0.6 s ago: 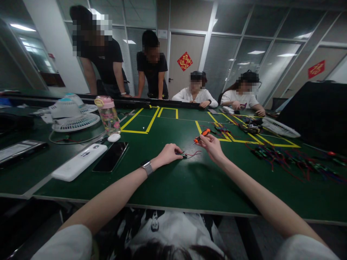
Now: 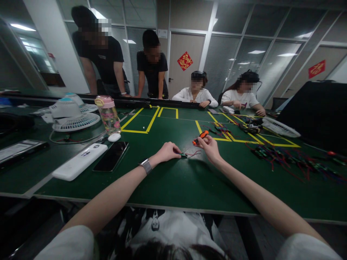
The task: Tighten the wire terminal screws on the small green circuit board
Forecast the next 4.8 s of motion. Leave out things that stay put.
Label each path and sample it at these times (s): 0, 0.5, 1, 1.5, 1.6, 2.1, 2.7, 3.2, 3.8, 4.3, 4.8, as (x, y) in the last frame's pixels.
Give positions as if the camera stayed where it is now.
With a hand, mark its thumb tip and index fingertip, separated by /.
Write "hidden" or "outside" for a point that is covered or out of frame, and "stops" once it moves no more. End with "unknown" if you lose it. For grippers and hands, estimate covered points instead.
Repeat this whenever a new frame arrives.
orange and black screwdriver: (197, 140) (193, 139) (186, 139) (190, 139) (188, 139) (187, 140) (188, 140) (188, 140) (189, 139) stops
right hand: (198, 136)/(200, 137) (192, 137)/(195, 130) (190, 132)/(184, 125) (191, 129)/(190, 127) (193, 128)/(189, 124) (190, 130)/(187, 126) (190, 131)/(188, 128) (188, 131)/(186, 125) (191, 130)/(190, 123) (196, 128)/(192, 123) (198, 128)/(194, 124)

